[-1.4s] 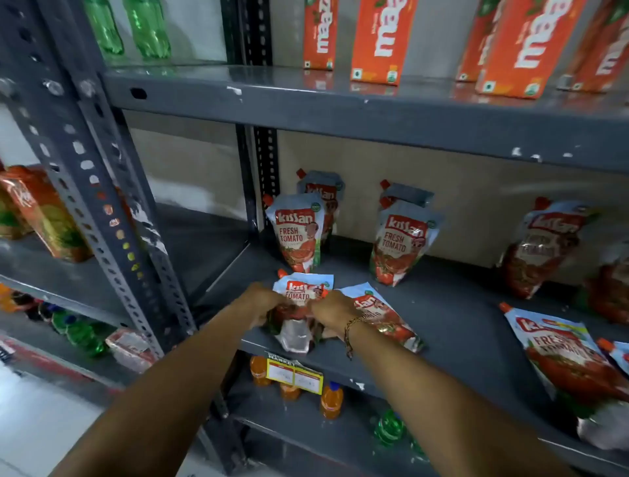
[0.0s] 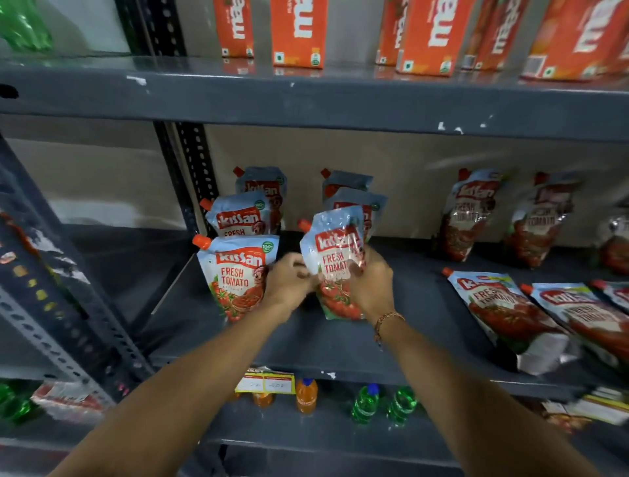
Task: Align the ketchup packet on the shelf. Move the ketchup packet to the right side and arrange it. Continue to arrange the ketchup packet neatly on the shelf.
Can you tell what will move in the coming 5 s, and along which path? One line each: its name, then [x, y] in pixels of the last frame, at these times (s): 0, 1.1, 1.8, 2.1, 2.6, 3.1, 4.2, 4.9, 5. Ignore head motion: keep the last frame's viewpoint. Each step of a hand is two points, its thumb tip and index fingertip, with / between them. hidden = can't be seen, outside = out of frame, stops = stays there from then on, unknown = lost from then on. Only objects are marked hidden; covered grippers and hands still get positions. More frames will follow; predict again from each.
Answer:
large Kissan ketchup pouch: [507, 319] [536, 316] [525, 275] stops
large Kissan ketchup pouch: [587, 321] [587, 321] [602, 339] [586, 337] [612, 278] stops
large Kissan ketchup pouch: [617, 294] [617, 294] [617, 294] [617, 294] [617, 294] [623, 330] outside outside outside
left hand: [324, 277]/[313, 269] [498, 309]/[498, 311] [497, 313]/[477, 321] [600, 324]/[581, 324] [611, 289]/[585, 276] outside outside outside outside
right hand: [355, 263]/[354, 253] [527, 289]/[522, 294] [582, 295]/[577, 273] outside/[621, 315] outside outside outside outside outside

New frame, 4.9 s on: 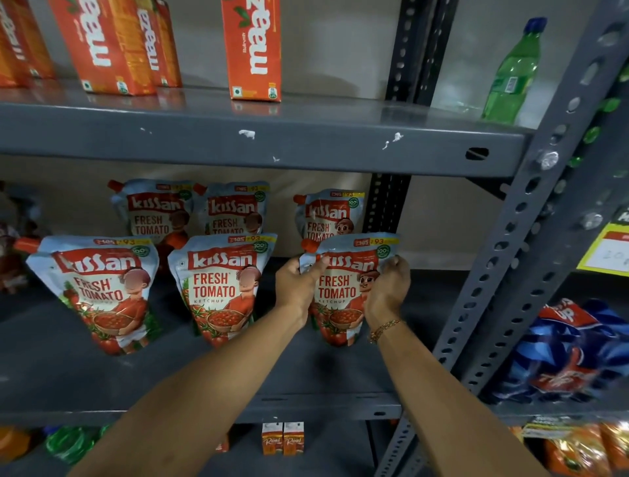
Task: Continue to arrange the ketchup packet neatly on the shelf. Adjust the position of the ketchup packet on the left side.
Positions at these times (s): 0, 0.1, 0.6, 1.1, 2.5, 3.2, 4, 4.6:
large Kissan ketchup pouch: [101, 292] [101, 292] [101, 292] [101, 292] [111, 288] [118, 286] [93, 290] [93, 290]
large Kissan ketchup pouch: [220, 286] [220, 286] [228, 290] [239, 286] [261, 298] stops
left hand: [326, 256]/[324, 255] [318, 263]/[312, 261] [187, 269]/[160, 278] [197, 244]/[202, 253] [84, 245]/[92, 262] outside/[48, 294] outside outside
right hand: [392, 262]/[381, 260] [387, 280]/[369, 286] [267, 260]/[256, 256] [272, 249]/[268, 247] [146, 269]/[141, 259] [130, 310]/[121, 320] outside outside

